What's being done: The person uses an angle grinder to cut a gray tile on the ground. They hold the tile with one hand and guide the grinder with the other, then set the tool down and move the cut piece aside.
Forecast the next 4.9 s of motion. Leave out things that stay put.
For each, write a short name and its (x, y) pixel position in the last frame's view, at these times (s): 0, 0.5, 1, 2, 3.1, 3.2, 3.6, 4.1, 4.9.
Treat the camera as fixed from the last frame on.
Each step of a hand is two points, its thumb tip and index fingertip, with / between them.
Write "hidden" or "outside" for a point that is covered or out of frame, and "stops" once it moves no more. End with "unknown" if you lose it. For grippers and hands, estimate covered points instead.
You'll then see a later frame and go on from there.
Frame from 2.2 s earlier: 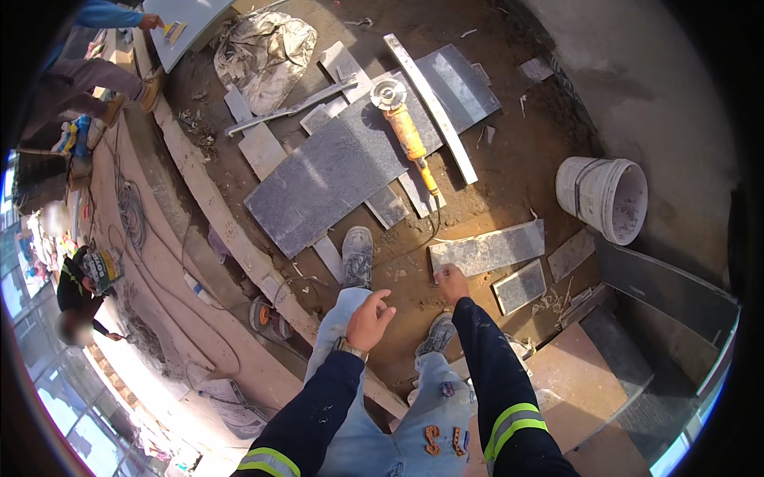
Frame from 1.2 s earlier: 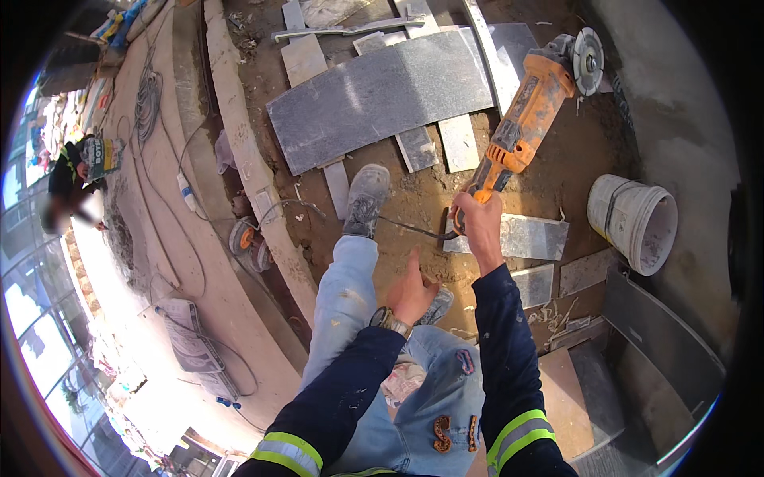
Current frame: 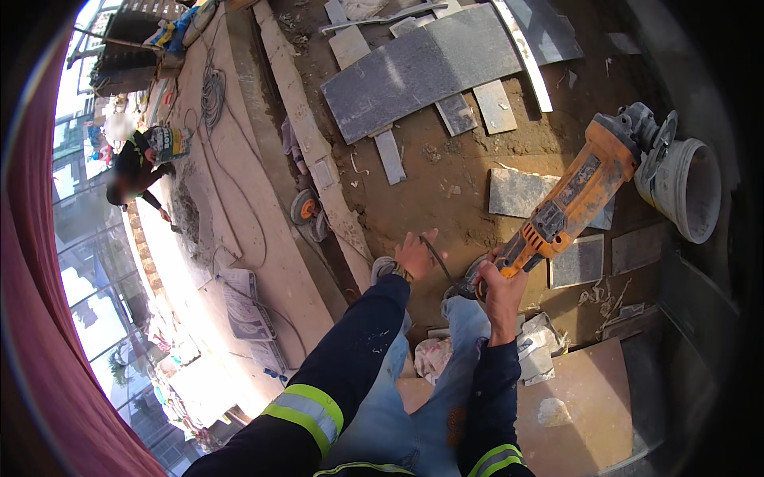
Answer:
orange angle grinder: (579, 194) (638, 455) hidden hidden (452, 100) (457, 105) (483, 123) (456, 99) (447, 92)
black power cord with white plug: (430, 248) (399, 227) (128, 294) (394, 211) (381, 82) stops
left hand: (449, 256)/(432, 228) (380, 195)/(360, 186) (65, 282)/(66, 250) (385, 159)/(394, 139) (444, 71)/(456, 78) (450, 75)/(459, 82) (487, 92)/(493, 99) (450, 76)/(455, 83) (427, 65)/(440, 69)
right hand: (486, 262)/(495, 253) (554, 405)/(577, 388) (374, 431)/(398, 410) (467, 324)/(479, 308) (479, 126)/(462, 135) (482, 131)/(464, 140) (501, 144)/(484, 151) (466, 153)/(480, 148) (459, 140)/(467, 136)

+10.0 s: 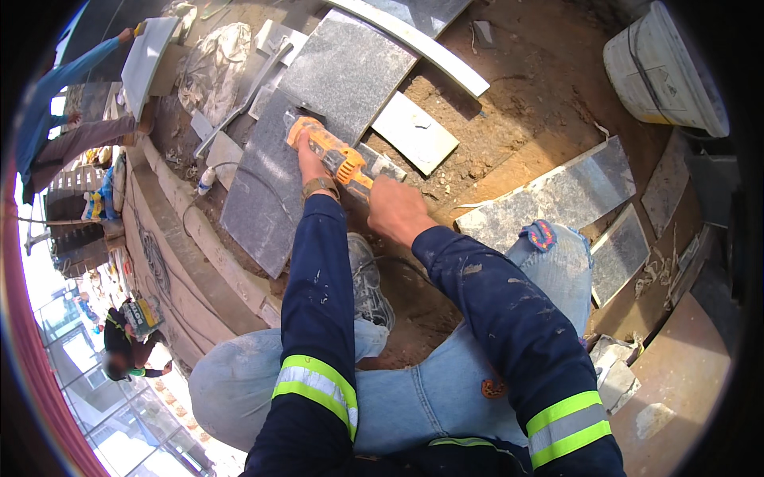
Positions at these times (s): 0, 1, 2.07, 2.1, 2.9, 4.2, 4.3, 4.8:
right hand: (382, 209)/(387, 196) (372, 202)/(376, 190) (368, 200)/(373, 186) (369, 200)/(374, 187) (375, 206)/(382, 193) (369, 200)/(374, 188) (370, 200)/(375, 188) (374, 205)/(379, 192)

